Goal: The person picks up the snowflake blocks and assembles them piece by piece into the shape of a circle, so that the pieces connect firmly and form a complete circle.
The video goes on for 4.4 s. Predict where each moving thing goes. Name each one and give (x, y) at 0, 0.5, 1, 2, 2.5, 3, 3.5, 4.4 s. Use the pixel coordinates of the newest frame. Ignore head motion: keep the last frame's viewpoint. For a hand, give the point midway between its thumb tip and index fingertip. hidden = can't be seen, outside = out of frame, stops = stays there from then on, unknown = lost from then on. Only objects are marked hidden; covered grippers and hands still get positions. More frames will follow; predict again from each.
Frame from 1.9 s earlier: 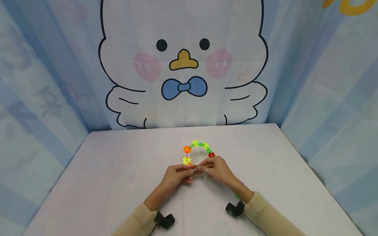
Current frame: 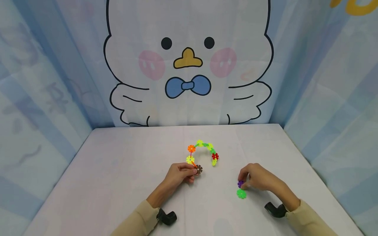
purple snowflake block: (241, 184) (241, 184) (242, 185) (234, 177) (215, 169) (206, 169) (205, 168) (202, 167)
right hand: (241, 185) (241, 185) (241, 184) (235, 175) (218, 169) (209, 168) (208, 168) (206, 169)

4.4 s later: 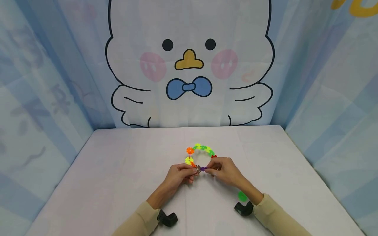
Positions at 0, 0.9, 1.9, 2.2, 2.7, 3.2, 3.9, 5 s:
green snowflake block: (243, 196) (243, 196) (243, 196) (243, 196) (243, 196) (242, 195) (243, 195) (214, 173)
right hand: (207, 170) (206, 172) (206, 172) (214, 174) (235, 189) (242, 196) (242, 195) (217, 172)

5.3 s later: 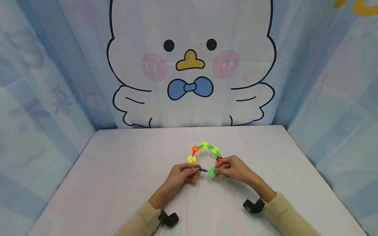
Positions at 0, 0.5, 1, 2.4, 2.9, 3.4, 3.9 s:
green snowflake block: (212, 172) (211, 171) (209, 174) (205, 171) (204, 170) (204, 170) hidden
right hand: (215, 171) (213, 170) (212, 173) (221, 157) (218, 160) (216, 161) unknown

